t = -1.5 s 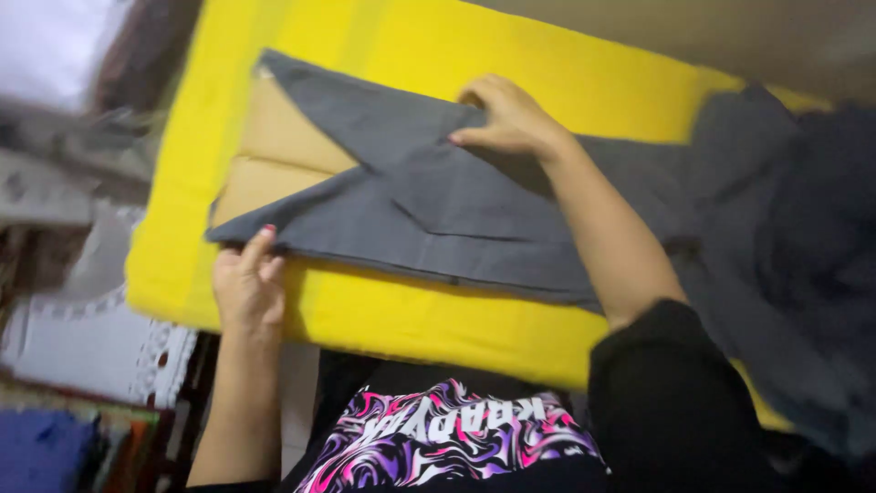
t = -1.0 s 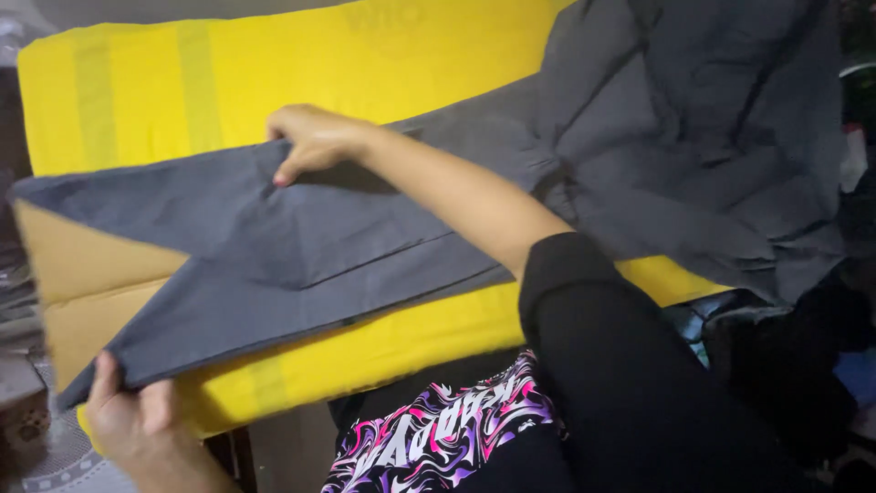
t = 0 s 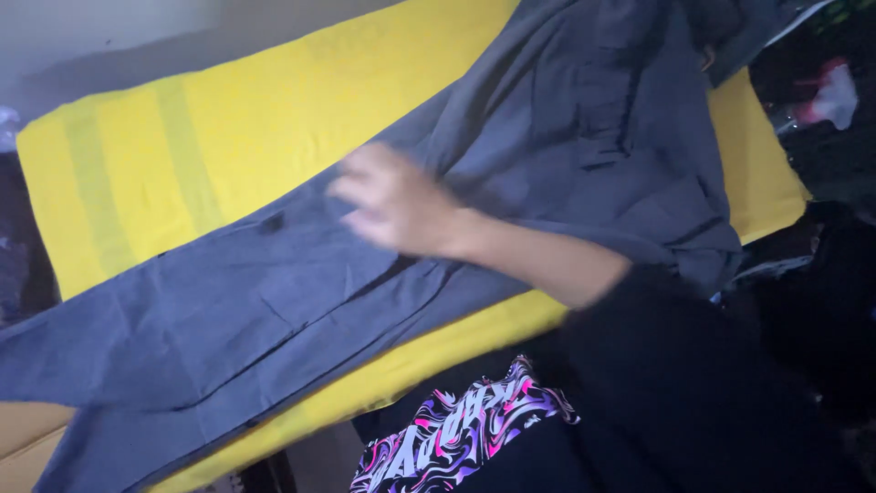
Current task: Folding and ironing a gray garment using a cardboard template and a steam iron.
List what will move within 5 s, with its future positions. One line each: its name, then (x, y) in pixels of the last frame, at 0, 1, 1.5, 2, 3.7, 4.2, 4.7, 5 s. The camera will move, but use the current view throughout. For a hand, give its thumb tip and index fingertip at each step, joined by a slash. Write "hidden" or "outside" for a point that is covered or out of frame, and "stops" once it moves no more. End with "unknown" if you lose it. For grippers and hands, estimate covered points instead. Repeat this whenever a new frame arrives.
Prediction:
gray garment: (440, 221) (493, 209) (484, 185) (467, 208) (508, 186) (549, 179) (573, 178) (563, 191)
right hand: (350, 230)/(336, 197) (729, 134)/(711, 124) outside outside (792, 210)/(816, 182) (867, 249)/(837, 210) outside/(848, 239) (837, 297)/(793, 254)

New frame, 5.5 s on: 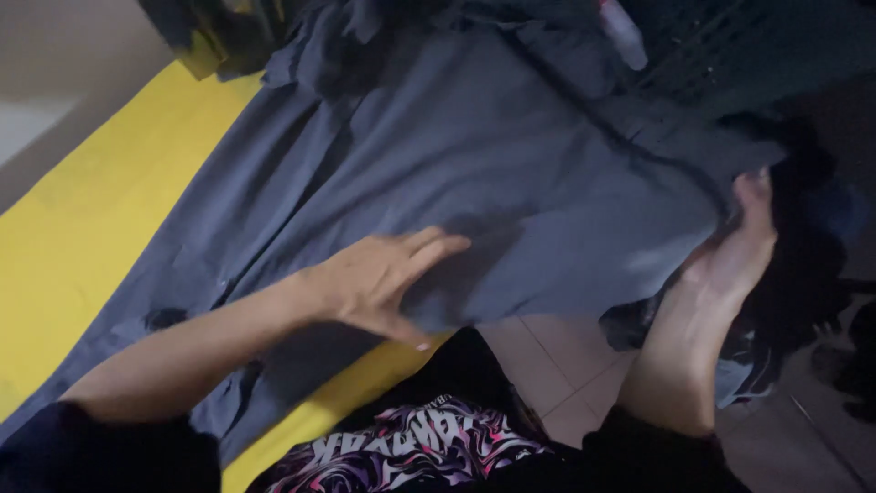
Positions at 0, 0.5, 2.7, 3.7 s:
gray garment: (383, 205) (345, 237) (308, 273) (298, 300)
left hand: (433, 327)/(463, 236) (318, 230)/(315, 207) (255, 447)/(249, 442) (283, 411)/(277, 395)
right hand: (743, 176)/(747, 139) outside (658, 32)/(657, 2) (545, 17)/(531, 2)

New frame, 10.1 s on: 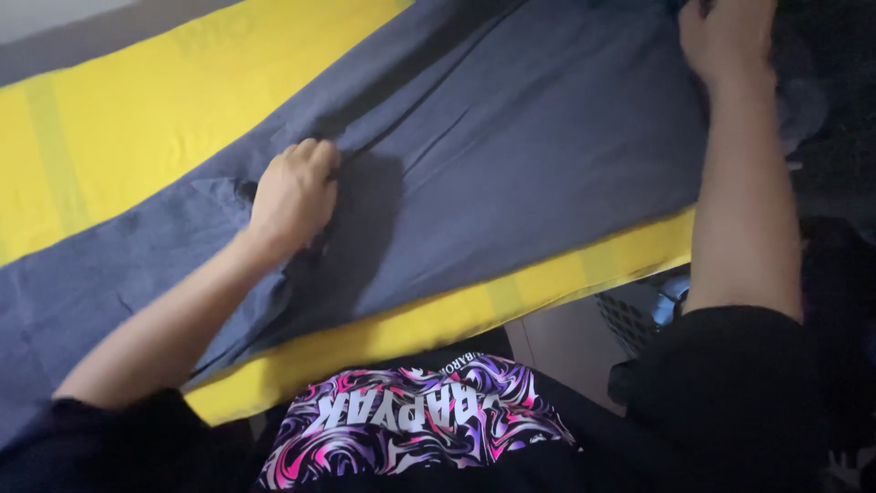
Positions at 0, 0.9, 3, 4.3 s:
gray garment: (397, 205) (415, 207) (381, 219) (367, 236)
left hand: (340, 191)/(333, 179) (378, 330)/(379, 319) (321, 193)/(322, 189) (351, 276)/(342, 233)

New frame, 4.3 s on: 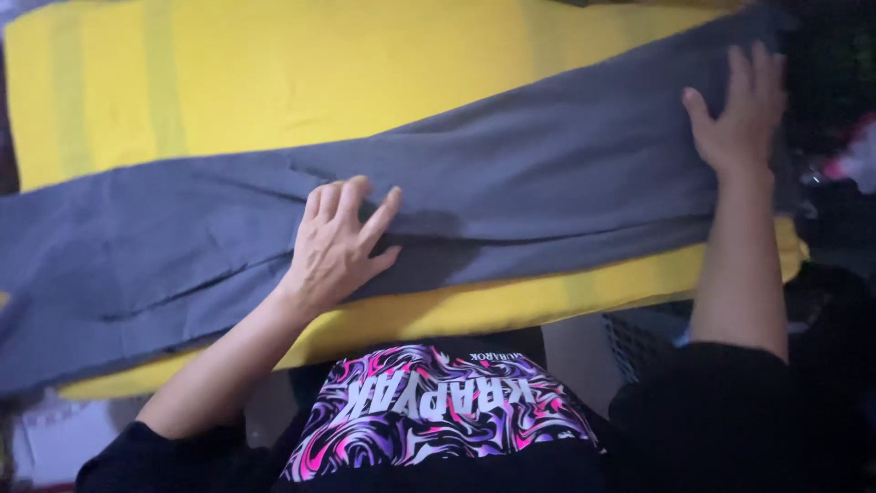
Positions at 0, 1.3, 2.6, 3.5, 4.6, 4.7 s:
gray garment: (411, 212) (390, 204) (389, 201) (378, 202) (352, 202) (356, 201)
right hand: (686, 105)/(725, 57) (334, 192)/(333, 184) (491, 203)/(490, 190) (347, 231)/(308, 187) (308, 239)/(302, 161) (320, 231)/(312, 156)

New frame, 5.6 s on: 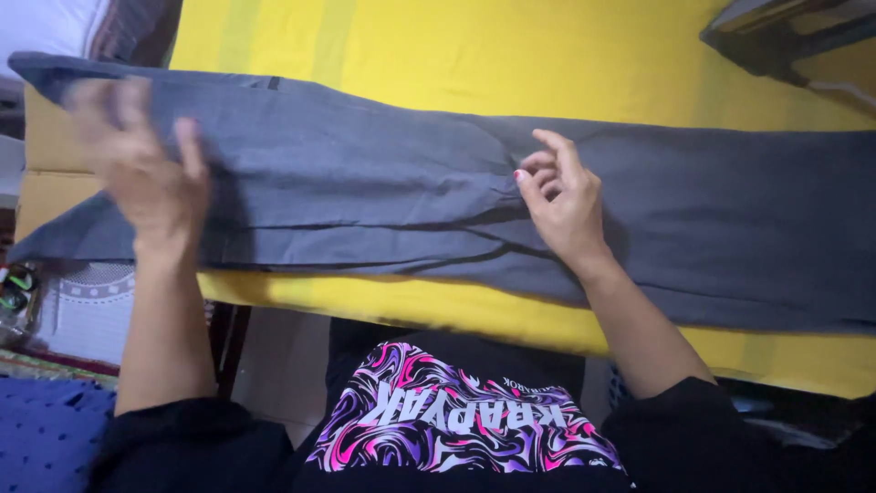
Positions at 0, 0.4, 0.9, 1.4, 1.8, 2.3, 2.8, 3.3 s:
gray garment: (465, 199) (476, 206) (476, 206) (497, 198) (493, 202) (502, 196) (478, 189) (478, 189)
left hand: (194, 147)/(149, 100) (368, 205)/(364, 136) (508, 252)/(545, 179) (528, 263)/(559, 242) (523, 263)/(537, 254) (549, 270)/(552, 250) (545, 240)/(569, 174) (475, 211)/(437, 139)
right hand: (515, 178)/(529, 134) (489, 230)/(507, 153) (767, 205)/(826, 170) (810, 305)/(828, 287) (817, 314)/(848, 298) outside (755, 188)/(804, 144) (498, 207)/(487, 141)

